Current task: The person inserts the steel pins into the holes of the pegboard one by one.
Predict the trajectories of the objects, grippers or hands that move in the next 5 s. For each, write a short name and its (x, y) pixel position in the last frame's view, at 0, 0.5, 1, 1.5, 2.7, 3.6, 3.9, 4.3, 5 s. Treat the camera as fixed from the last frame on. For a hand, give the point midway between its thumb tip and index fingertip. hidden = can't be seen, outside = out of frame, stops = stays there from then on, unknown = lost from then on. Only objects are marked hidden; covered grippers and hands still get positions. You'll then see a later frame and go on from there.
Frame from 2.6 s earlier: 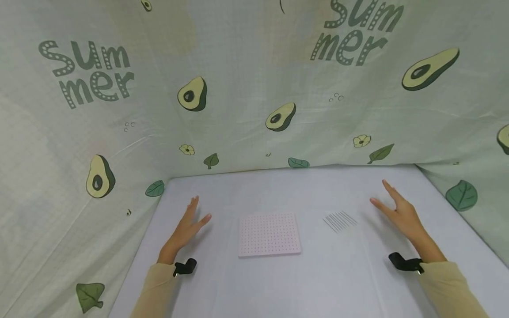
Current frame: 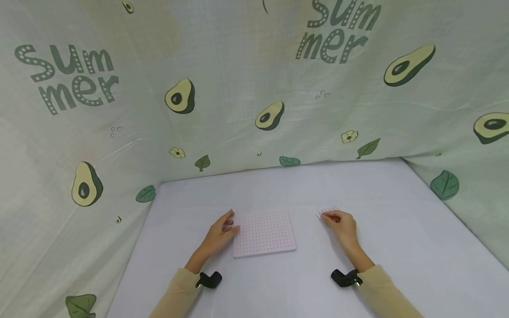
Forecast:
steel pin: hidden hidden hidden hidden (319, 218) (318, 219) (318, 220) (314, 214) (296, 211)
right hand: (327, 218) (327, 219) (326, 221) (326, 221) (327, 223) (326, 224) (325, 223) (321, 219) (300, 214)

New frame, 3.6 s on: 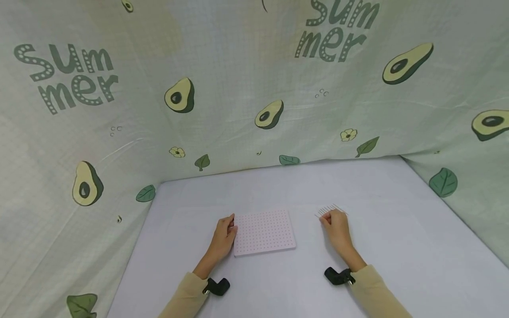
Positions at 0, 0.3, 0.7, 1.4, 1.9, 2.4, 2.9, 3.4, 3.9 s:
steel pin: (318, 217) (317, 218) (314, 213) (297, 209) (277, 214) (257, 217) (244, 219) (241, 220) (239, 221)
right hand: (326, 222) (325, 221) (321, 217) (300, 212) (280, 216) (258, 218) (245, 220) (241, 222) (240, 223)

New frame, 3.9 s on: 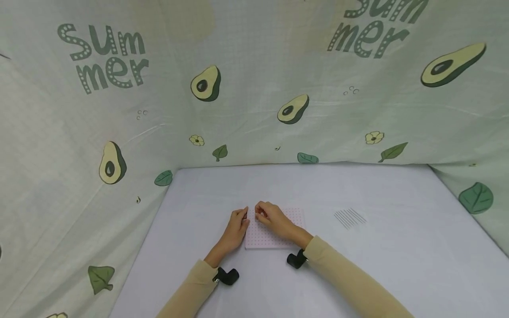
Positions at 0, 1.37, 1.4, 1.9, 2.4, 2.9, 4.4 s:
right hand: (256, 217) (257, 218) (257, 218) (260, 216) (273, 208) (296, 198) (344, 212)

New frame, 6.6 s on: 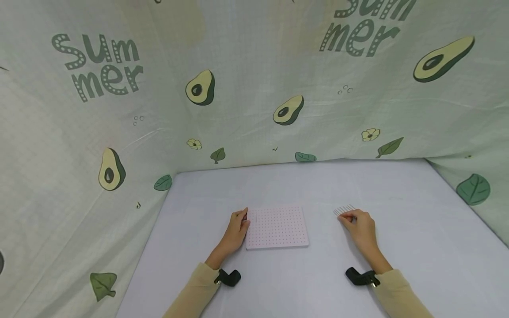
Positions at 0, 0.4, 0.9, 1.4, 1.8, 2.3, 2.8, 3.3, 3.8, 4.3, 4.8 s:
steel pin: (337, 215) (337, 215) (337, 216) (336, 217) (336, 216) (335, 212) (327, 204) (309, 207) (291, 209) (277, 211) (266, 215)
right hand: (345, 220) (345, 220) (345, 220) (345, 221) (345, 221) (342, 215) (333, 207) (313, 208) (294, 210) (280, 212) (268, 216)

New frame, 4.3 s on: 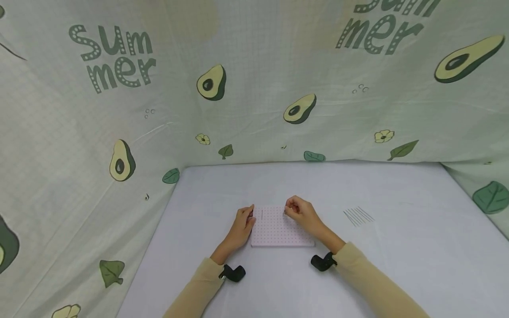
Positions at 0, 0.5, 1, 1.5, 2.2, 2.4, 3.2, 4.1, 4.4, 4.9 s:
steel pin: (285, 210) (273, 213) (268, 214) stops
right hand: (288, 211) (275, 214) (269, 216) (267, 217) (269, 216) (274, 214) (316, 201) (352, 210) (355, 215) (356, 216)

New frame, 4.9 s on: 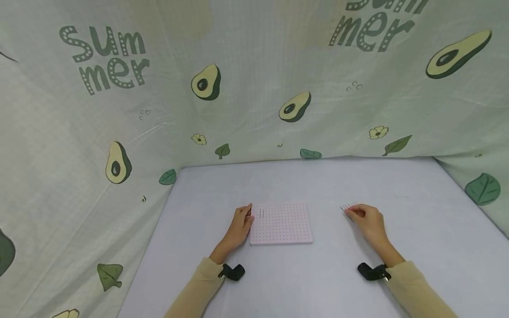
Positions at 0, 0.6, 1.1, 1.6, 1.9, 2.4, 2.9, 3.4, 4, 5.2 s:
steel pin: (344, 210) (344, 210) (344, 210) (344, 216) (343, 217) (343, 214) (343, 213) (344, 210) (335, 208) (297, 208)
right hand: (352, 214) (351, 215) (351, 219) (351, 220) (351, 220) (352, 218) (351, 217) (351, 213) (337, 210) (301, 207)

